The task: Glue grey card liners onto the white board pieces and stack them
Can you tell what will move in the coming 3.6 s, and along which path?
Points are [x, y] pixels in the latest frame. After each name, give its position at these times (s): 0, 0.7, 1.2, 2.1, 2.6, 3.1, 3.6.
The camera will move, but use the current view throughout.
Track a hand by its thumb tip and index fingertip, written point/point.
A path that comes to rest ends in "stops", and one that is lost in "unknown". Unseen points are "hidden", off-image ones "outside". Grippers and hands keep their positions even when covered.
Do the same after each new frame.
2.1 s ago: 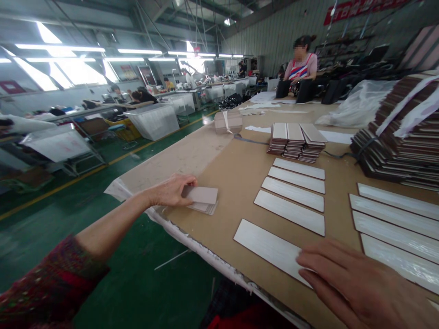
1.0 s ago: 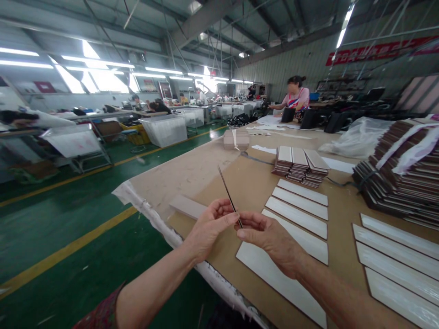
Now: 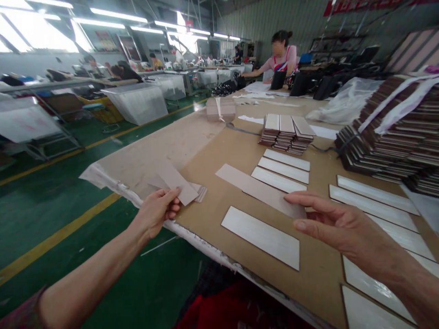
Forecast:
grey card liner: [259, 190] [266, 236] [260, 233] [256, 232] stops
left hand: [183, 189]/[176, 197] [224, 226]/[234, 202] [225, 223]/[235, 204] [227, 223]/[236, 214] [228, 225]/[236, 216] [228, 224]/[235, 217] [245, 265]/[250, 226]
right hand: [291, 218]/[283, 199] [296, 261]/[291, 239] [289, 259]/[283, 238] [291, 258]/[280, 238] [294, 259]/[280, 238] [290, 259]/[280, 242] [262, 271]/[262, 237]

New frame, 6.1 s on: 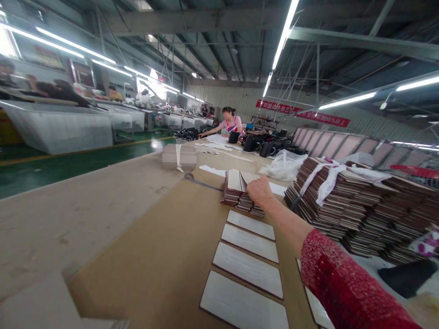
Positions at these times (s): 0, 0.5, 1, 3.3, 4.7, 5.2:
grey card liner: [250, 179] [259, 186] stops
grey card liner: [45, 306] [45, 306] [45, 306] [106, 313] outside outside
white board piece: [250, 180] [259, 187] stops
right hand: [247, 194]/[251, 189] [263, 194]/[265, 189] [266, 216]/[267, 209] outside outside outside

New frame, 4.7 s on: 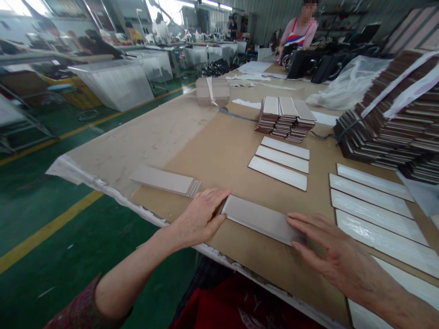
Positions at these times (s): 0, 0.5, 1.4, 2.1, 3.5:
left hand: [223, 214]/[232, 192] [224, 213]/[232, 194] [225, 212]/[234, 204] [226, 212]/[235, 205] [238, 240]/[246, 220]
right hand: [298, 240]/[287, 221] [293, 236]/[283, 219] [291, 238]/[280, 223] [290, 242]/[280, 225] [288, 286]/[283, 237]

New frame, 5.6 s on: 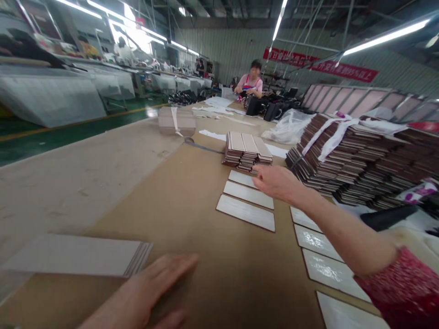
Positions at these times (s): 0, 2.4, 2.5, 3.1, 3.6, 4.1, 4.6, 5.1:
grey card liner: [72, 255] [135, 270] outside [264, 271] [232, 298] [233, 298] [229, 296] [227, 296]
left hand: [180, 291]/[197, 249] [113, 309]/[141, 255] outside/[208, 306] [174, 303]/[189, 262] [182, 303]/[194, 261] [181, 298]/[194, 262] [181, 298]/[196, 265] [183, 297]/[197, 274]

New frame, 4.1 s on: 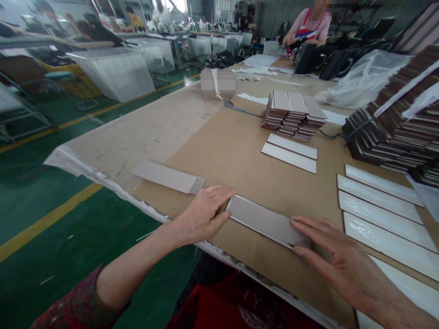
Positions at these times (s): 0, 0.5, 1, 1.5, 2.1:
left hand: [228, 212]/[237, 194] [228, 212]/[238, 196] [229, 213]/[238, 203] [231, 213]/[238, 203] [235, 219]/[245, 209]
right hand: [299, 245]/[290, 223] [297, 243]/[287, 223] [300, 245]/[287, 225] [299, 247]/[286, 226] [280, 252]/[279, 229]

